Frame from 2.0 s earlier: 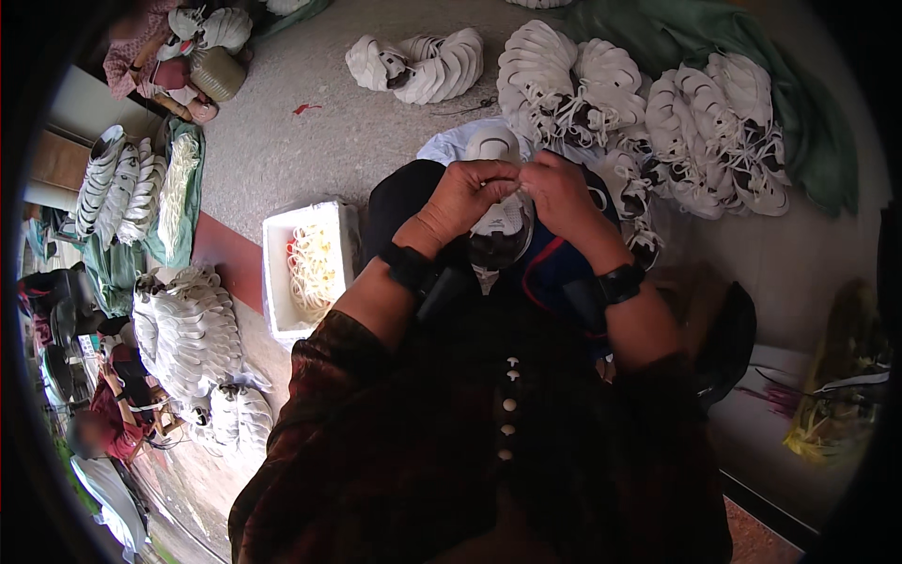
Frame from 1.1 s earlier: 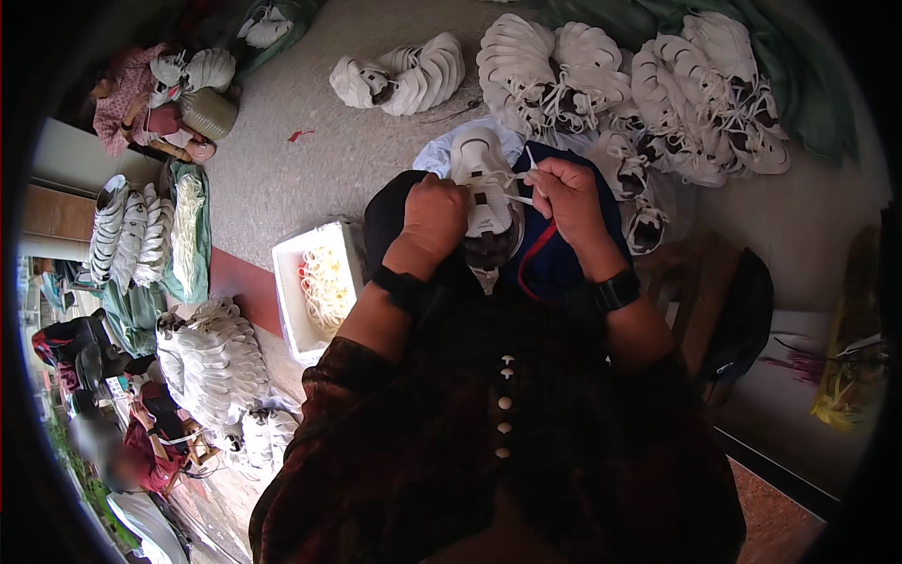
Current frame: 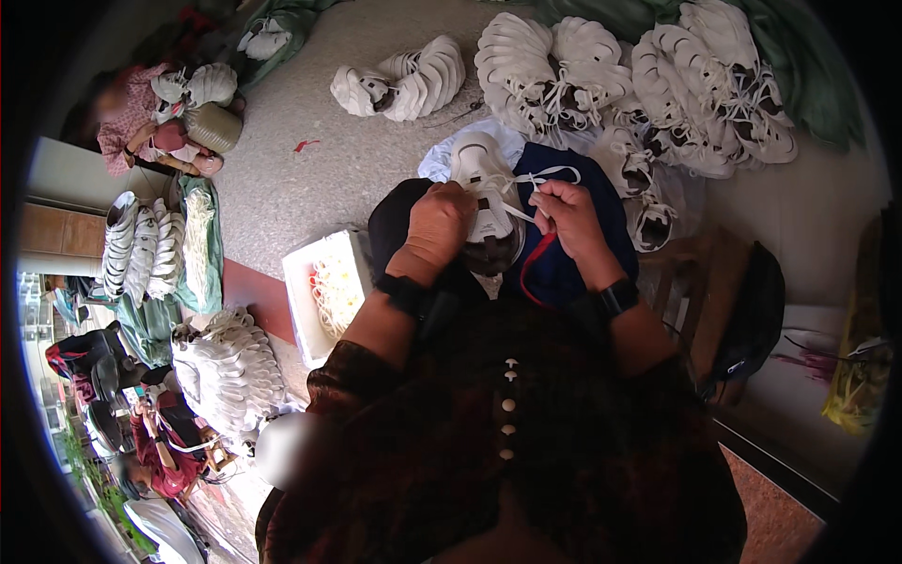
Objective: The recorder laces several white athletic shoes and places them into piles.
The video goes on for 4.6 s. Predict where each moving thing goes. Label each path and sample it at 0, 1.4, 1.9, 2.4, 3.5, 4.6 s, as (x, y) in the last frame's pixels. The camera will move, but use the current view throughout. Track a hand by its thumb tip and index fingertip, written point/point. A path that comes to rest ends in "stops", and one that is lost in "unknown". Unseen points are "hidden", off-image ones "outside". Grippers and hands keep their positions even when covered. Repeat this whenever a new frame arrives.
white shoelace: (514, 190) (520, 190) (473, 192) (467, 199) stops
left hand: (468, 206)/(469, 207) (496, 189)/(498, 183) (406, 138)/(413, 137) (346, 188)/(349, 184) (349, 187)/(354, 181) (395, 184)/(399, 183)
right hand: (534, 196)/(533, 203) (534, 195)/(530, 202) (497, 198)/(498, 200) (503, 202)/(507, 206) (497, 203)/(500, 206) (503, 199)/(506, 201)

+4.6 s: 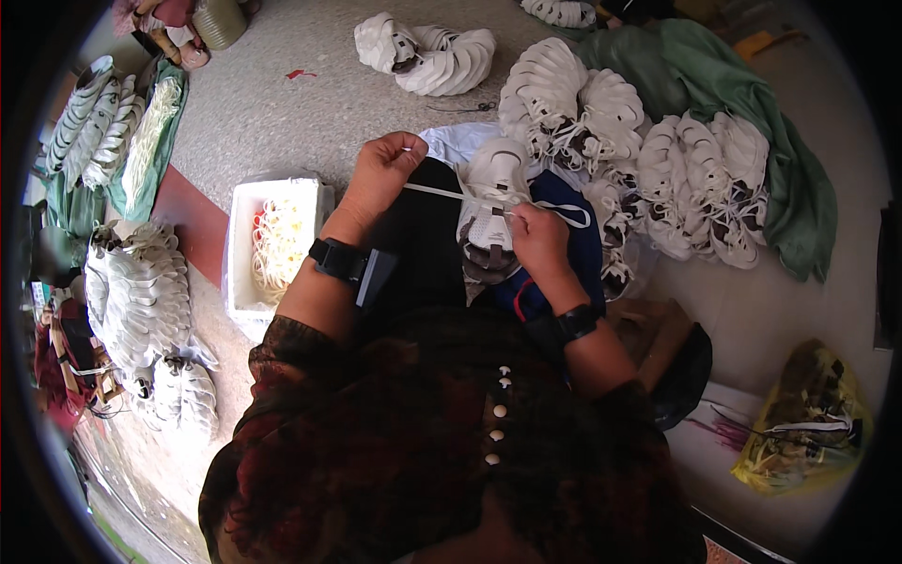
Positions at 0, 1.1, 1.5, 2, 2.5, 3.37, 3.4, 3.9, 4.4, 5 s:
white shoelace: (482, 202) (497, 209) (494, 210) (494, 207) (494, 209) (490, 201) (491, 201) (503, 208) (494, 207) (497, 203)
left hand: (423, 157)/(427, 157) (481, 207)/(481, 199) (479, 210)/(480, 207) (481, 195)/(490, 182) (479, 205)/(490, 191) (470, 203)/(485, 190) (467, 202)/(478, 193) (386, 172)/(389, 176) (395, 188)/(395, 180) (476, 205)/(466, 201)
right hand: (514, 215)/(515, 216) (506, 216)/(508, 218) (503, 216)/(502, 213) (498, 224)/(499, 213) (496, 226)/(498, 219) (497, 222)/(495, 211) (497, 222)/(495, 211) (600, 224)/(599, 237) (555, 215)/(564, 202) (522, 196)/(520, 198)

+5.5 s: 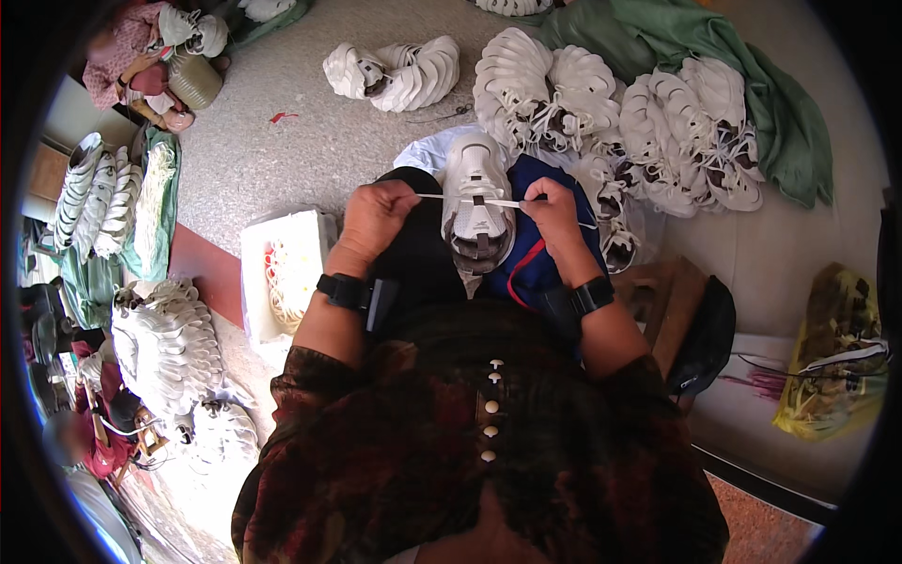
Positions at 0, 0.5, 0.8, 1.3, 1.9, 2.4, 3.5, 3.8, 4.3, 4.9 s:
left hand: (415, 203)/(411, 203) (444, 215)/(445, 204) (464, 208)/(457, 202) (463, 197)/(459, 198) (468, 184)/(466, 188) (466, 189)/(451, 201) (462, 232)/(457, 229) (446, 211)/(442, 206) (451, 191)/(446, 188) (447, 204)/(441, 203)
right hand: (519, 202)/(525, 200) (501, 219)/(509, 207) (499, 217)/(506, 203) (497, 217)/(510, 206) (498, 219)/(507, 206) (502, 219)/(515, 213) (513, 219)/(525, 211) (500, 206)/(513, 205) (494, 206)/(505, 203) (510, 224)/(512, 224)

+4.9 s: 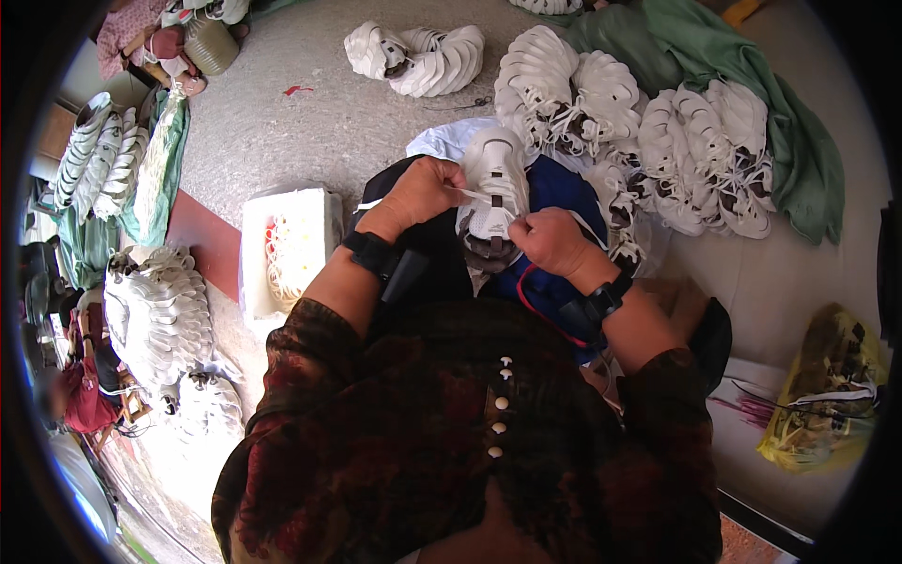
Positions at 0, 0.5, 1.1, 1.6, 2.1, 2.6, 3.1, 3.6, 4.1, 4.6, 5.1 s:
white athletic shoe: (493, 197) (495, 197) (491, 199) (491, 196) (491, 196) (489, 195) (488, 195) (491, 194) (512, 187) (508, 167) (509, 161)
white shoelace: (492, 199) (497, 199) (491, 201) (490, 196) (489, 196) (489, 195) (488, 195) (492, 191) (511, 189) (507, 168) (500, 171)
left hand: (463, 198)/(456, 197) (484, 205)/(484, 195) (465, 212)/(460, 209) (431, 203)/(430, 193) (392, 204)/(393, 190) (284, 250)/(284, 248) (303, 268)/(296, 277) (464, 202)/(458, 206) (483, 205)/(473, 212) (515, 211)/(514, 206) (527, 209)/(523, 203)
right hand: (524, 226)/(526, 227) (523, 219)/(516, 207) (530, 227)/(513, 214) (542, 222)/(527, 207) (561, 220)/(556, 212) (674, 269)/(672, 266) (647, 273)/(647, 275) (522, 192)/(530, 200) (534, 200)/(544, 204) (529, 204)/(530, 187) (537, 202)/(532, 189)

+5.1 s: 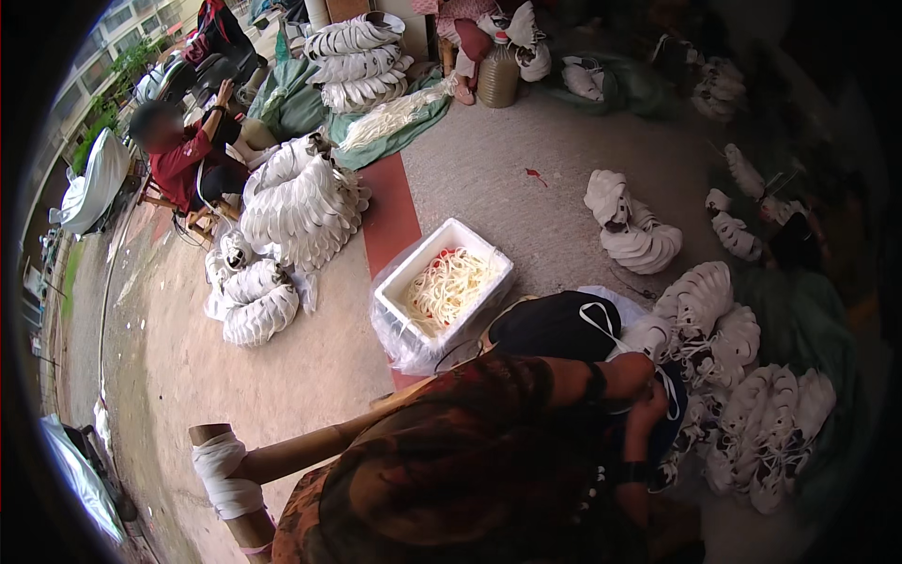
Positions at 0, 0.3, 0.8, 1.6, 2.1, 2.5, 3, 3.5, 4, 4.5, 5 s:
white athletic shoe: (643, 350) (645, 350) (629, 352) (623, 360) (636, 355) (634, 355) (622, 357) (617, 361) stops
white shoelace: (631, 352) (647, 358) (622, 351) (621, 358) (639, 364) (639, 363) (626, 355) (628, 365) (630, 376) (613, 367) (613, 367)
left hand: (639, 387)/(638, 382) (621, 379)/(620, 374) (613, 341)/(612, 342) (620, 343)/(614, 340) (616, 354)/(614, 352) (610, 363)/(611, 357) (607, 352)/(608, 350) (614, 352)/(616, 349) (620, 370)/(619, 367) (533, 302)/(530, 297) (504, 285)/(502, 282)
right hand: (646, 388)/(649, 377) (644, 393)/(647, 389) (617, 368)/(620, 368) (614, 367)/(623, 364) (622, 368)/(623, 365) (623, 367)/(625, 365) (618, 368)/(621, 365) (685, 391)/(679, 390) (652, 401)/(643, 412) (685, 451)/(681, 459) (679, 475)/(681, 474)

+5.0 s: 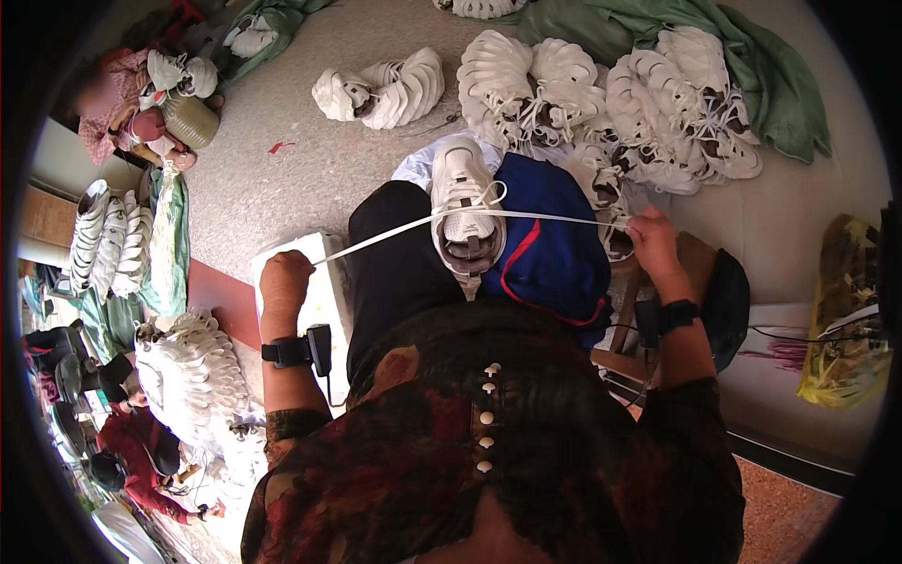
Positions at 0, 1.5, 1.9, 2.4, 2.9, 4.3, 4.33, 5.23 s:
white shoelace: (469, 210) (478, 205) (477, 201) (480, 196) (444, 211) (475, 196) (476, 196) (467, 204)
left hand: (311, 268)/(307, 268) (479, 229)/(480, 230) (480, 228)/(482, 228) (486, 219)/(485, 226) (383, 207)/(382, 210) (443, 226)/(440, 221) (443, 226)/(439, 219) (431, 200)/(429, 185)
right hand: (631, 230)/(632, 228) (494, 197)/(502, 203) (492, 206)/(500, 207) (492, 218)/(500, 220) (477, 208)/(489, 212) (458, 220)/(460, 220) (458, 220)/(460, 220) (477, 263)/(474, 256)

